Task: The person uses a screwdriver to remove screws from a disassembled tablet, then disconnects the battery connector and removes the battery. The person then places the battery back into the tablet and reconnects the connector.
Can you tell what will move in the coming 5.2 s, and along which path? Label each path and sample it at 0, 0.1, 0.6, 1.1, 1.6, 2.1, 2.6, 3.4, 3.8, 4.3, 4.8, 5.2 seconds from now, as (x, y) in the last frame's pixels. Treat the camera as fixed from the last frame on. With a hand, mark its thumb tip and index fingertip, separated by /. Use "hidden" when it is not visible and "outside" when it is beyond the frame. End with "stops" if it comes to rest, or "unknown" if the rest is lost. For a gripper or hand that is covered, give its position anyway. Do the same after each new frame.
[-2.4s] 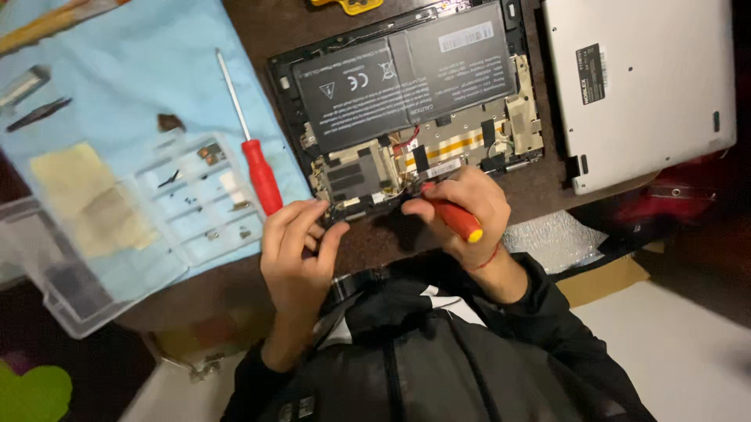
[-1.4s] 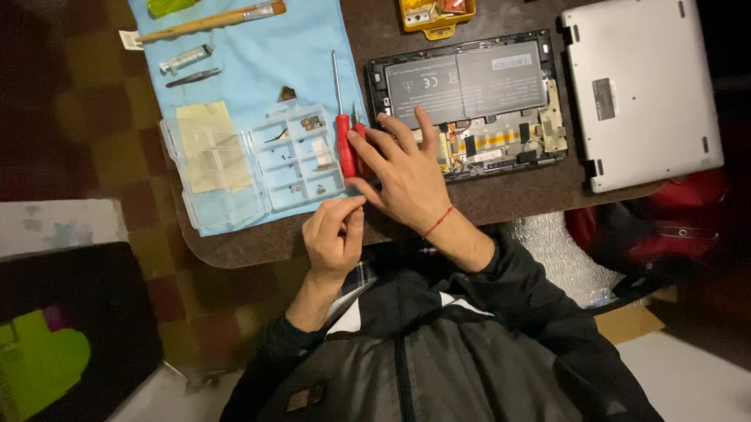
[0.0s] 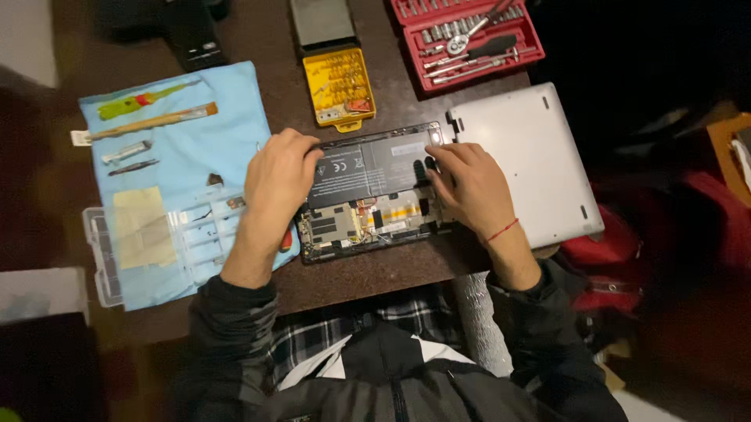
left hand: (319, 152)/(315, 147) (319, 157)/(315, 152) (317, 163)/(313, 159) (314, 168)/(311, 163) (298, 173)/(305, 157) (295, 168)/(303, 155) (290, 166)/(296, 153) (309, 155)/(303, 160) (304, 153)/(300, 160) (295, 154)/(305, 155) stops
right hand: (429, 171)/(426, 150) (424, 171)/(420, 147) (427, 167)/(423, 144) (428, 170)/(424, 140) (437, 168)/(426, 131) (446, 154)/(437, 126) (450, 157)/(443, 132) (431, 164)/(427, 129) (430, 155)/(428, 126) (431, 138)/(430, 124) (434, 135)/(431, 129) (438, 137)/(431, 127)

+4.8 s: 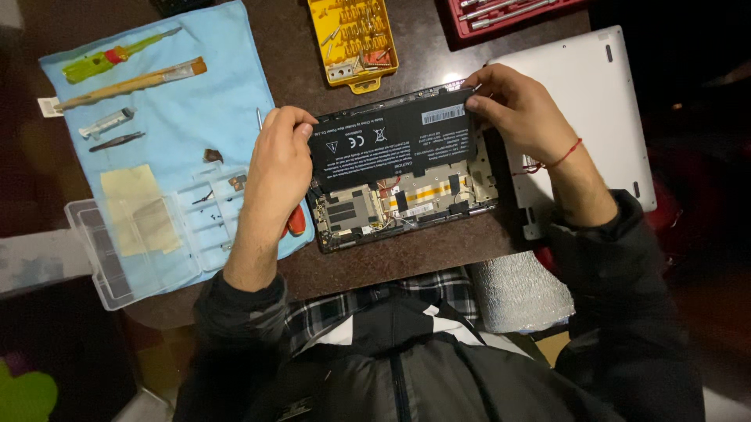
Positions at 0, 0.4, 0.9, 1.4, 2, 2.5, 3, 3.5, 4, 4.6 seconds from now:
right hand: (469, 100)/(465, 92) (474, 104)/(466, 90) (476, 105)/(472, 99) (478, 104)/(471, 99) (470, 100)/(466, 88) (387, 200)/(393, 193) (373, 188)/(379, 184) (372, 187)/(375, 188) (370, 201)/(372, 200) (471, 126)/(476, 114)

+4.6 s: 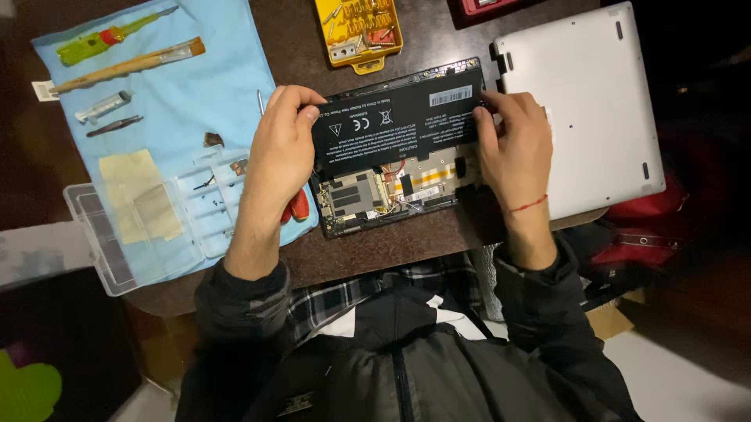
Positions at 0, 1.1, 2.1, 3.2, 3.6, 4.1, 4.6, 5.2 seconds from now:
flat black battery pack: (398, 124) (413, 143) (418, 194) (417, 197) (419, 194) (419, 192) (422, 190) (420, 186)
left hand: (310, 106)/(322, 104) (322, 153)/(326, 146) (339, 244)/(353, 238) (344, 247)/(354, 245) (340, 240)/(351, 238) (340, 240)/(352, 235) (341, 236)/(345, 236) (338, 230)/(338, 230)
right hand: (478, 108)/(484, 96) (495, 123)/(500, 117) (501, 180)/(498, 180) (505, 184)/(501, 188) (504, 178)/(504, 184) (497, 177)/(502, 182) (497, 172)/(504, 177) (500, 165)/(506, 170)

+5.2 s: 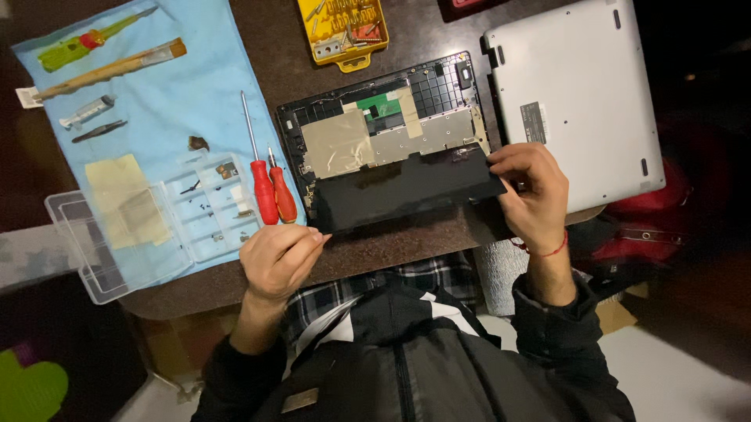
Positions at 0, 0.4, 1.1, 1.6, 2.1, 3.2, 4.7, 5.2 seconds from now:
flat black battery pack: (406, 189) (406, 185) (405, 182) (401, 178) (400, 172) (394, 150) (393, 130) (393, 130)
left hand: (323, 235)/(323, 235) (323, 228)/(316, 231) (322, 220)/(311, 224) (322, 215)/(308, 217) (316, 206)/(303, 204) (289, 184)/(296, 175) (306, 161)/(303, 129) (309, 155)/(307, 139)
right hand: (490, 166)/(496, 171) (489, 162)/(497, 166) (489, 157)/(497, 159) (495, 157)/(495, 157) (499, 152)/(497, 150) (482, 130)/(494, 121) (475, 129)/(484, 92) (470, 125)/(481, 99)

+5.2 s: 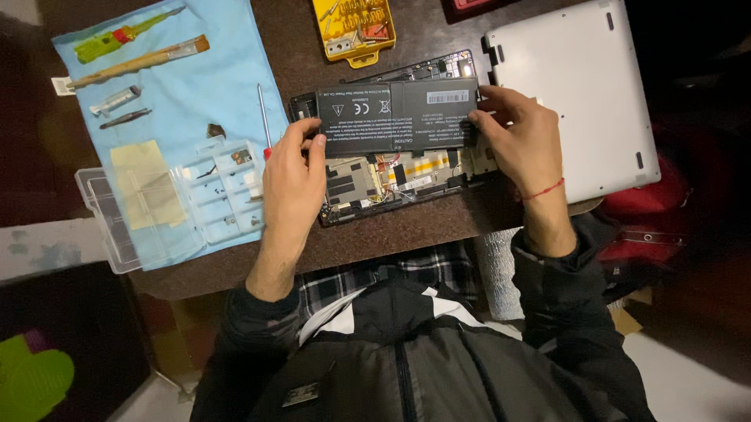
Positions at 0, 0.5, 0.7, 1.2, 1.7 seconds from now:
left hand: (319, 136)/(317, 123) (322, 133)/(320, 118) (320, 130)/(324, 116) (328, 119)/(326, 113) (327, 127)/(326, 114)
right hand: (471, 114)/(481, 89) (477, 121)/(482, 106) (482, 125)/(485, 112) (475, 127)/(478, 120) (466, 128)/(476, 122)

